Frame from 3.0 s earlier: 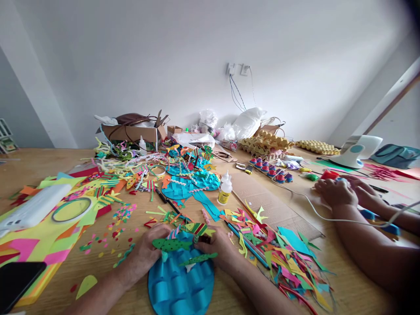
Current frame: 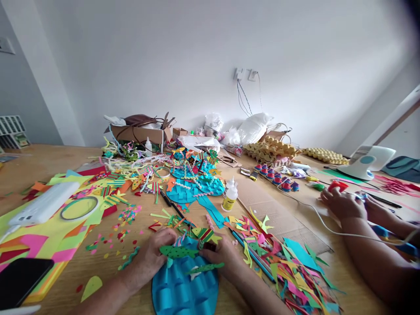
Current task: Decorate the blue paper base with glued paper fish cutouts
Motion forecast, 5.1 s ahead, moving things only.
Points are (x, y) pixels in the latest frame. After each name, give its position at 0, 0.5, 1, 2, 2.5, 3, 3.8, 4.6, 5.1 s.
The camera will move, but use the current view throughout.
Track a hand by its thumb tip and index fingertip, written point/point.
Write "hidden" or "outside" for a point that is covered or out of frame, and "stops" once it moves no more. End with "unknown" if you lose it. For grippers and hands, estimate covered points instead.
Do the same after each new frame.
left hand: (177, 247)/(180, 251) (176, 248)/(177, 251) (177, 246)/(178, 251) (177, 247)/(178, 251) (178, 247)/(180, 250) (177, 246)/(180, 249) (172, 251)/(179, 250) (171, 250)/(181, 247) (169, 252)/(181, 246)

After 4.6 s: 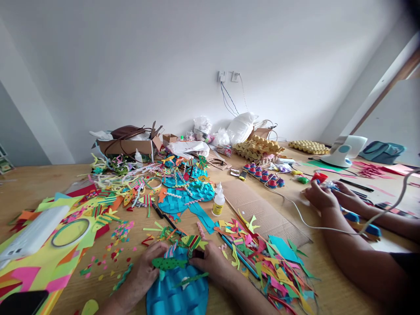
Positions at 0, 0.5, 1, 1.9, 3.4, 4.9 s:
left hand: (163, 263)/(172, 259) (161, 266)/(173, 258) (160, 266)/(175, 256) (156, 267)/(172, 255) (153, 267)/(172, 253) (157, 267)/(174, 253)

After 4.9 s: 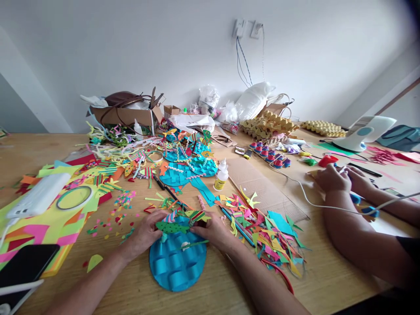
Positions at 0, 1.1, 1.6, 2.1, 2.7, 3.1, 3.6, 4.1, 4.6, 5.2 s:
left hand: (159, 231)/(175, 221) (159, 233)/(175, 223) (159, 232)/(176, 224) (159, 232)/(175, 219) (161, 216)/(166, 208) (153, 208)/(158, 205) (184, 211)/(190, 208) (191, 212)/(192, 218) (188, 216)/(189, 220) (189, 217)/(189, 222)

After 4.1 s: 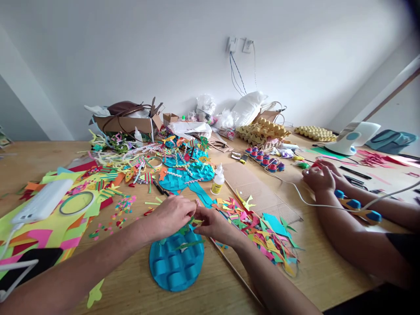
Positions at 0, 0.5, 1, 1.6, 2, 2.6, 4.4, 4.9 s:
left hand: (189, 214)/(190, 219) (187, 218)/(187, 222) (187, 219)/(188, 224) (187, 219)/(188, 224) (187, 221)/(190, 222) (184, 218)/(191, 218) (140, 254)/(148, 262) (141, 263)/(158, 261)
right hand: (193, 232)/(188, 221) (186, 233)/(184, 229) (188, 229)/(185, 232) (187, 230)/(187, 231) unknown

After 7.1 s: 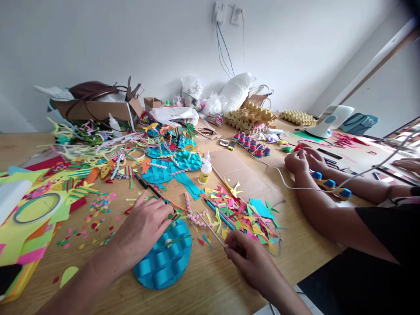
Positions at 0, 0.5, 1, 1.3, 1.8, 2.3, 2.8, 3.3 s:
thin wooden stick: (224, 247) (232, 241) (240, 237) (248, 233) (278, 231) (334, 242) (306, 235) (230, 251)
left hand: (169, 217)/(170, 220) (169, 217)/(173, 216) (181, 209)/(193, 206) (198, 211)/(213, 209) (212, 202)/(221, 200) (219, 192)/(222, 198) (182, 198)/(187, 200) unknown
right hand: (228, 249)/(227, 250) (229, 241)/(226, 238) (242, 236)/(235, 234) (250, 232)/(242, 228) (285, 231)/(277, 222) (336, 252)/(331, 239) (273, 223)/(266, 218) (233, 249)/(215, 236)

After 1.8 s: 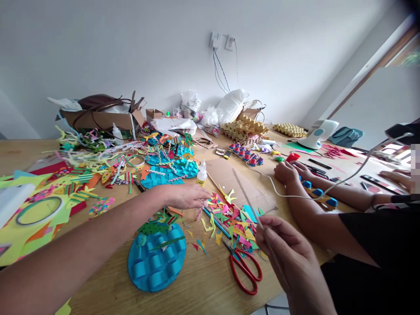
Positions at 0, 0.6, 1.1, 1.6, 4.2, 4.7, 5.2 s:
thin wooden stick: (261, 229) (303, 235) (286, 234) (222, 252) hidden hidden (205, 248)
orange paper fish with yellow spring: hidden hidden hidden hidden (190, 159) (191, 158) (190, 170)
left hand: (206, 205)/(214, 204) (212, 196)/(215, 201) (178, 199)/(183, 201) unknown
right hand: (266, 229)/(261, 222) (305, 244)/(301, 233) (259, 224)/(253, 220) (224, 250)/(208, 238) (199, 159)/(199, 160) (208, 159)/(207, 161) (205, 179)/(203, 184)

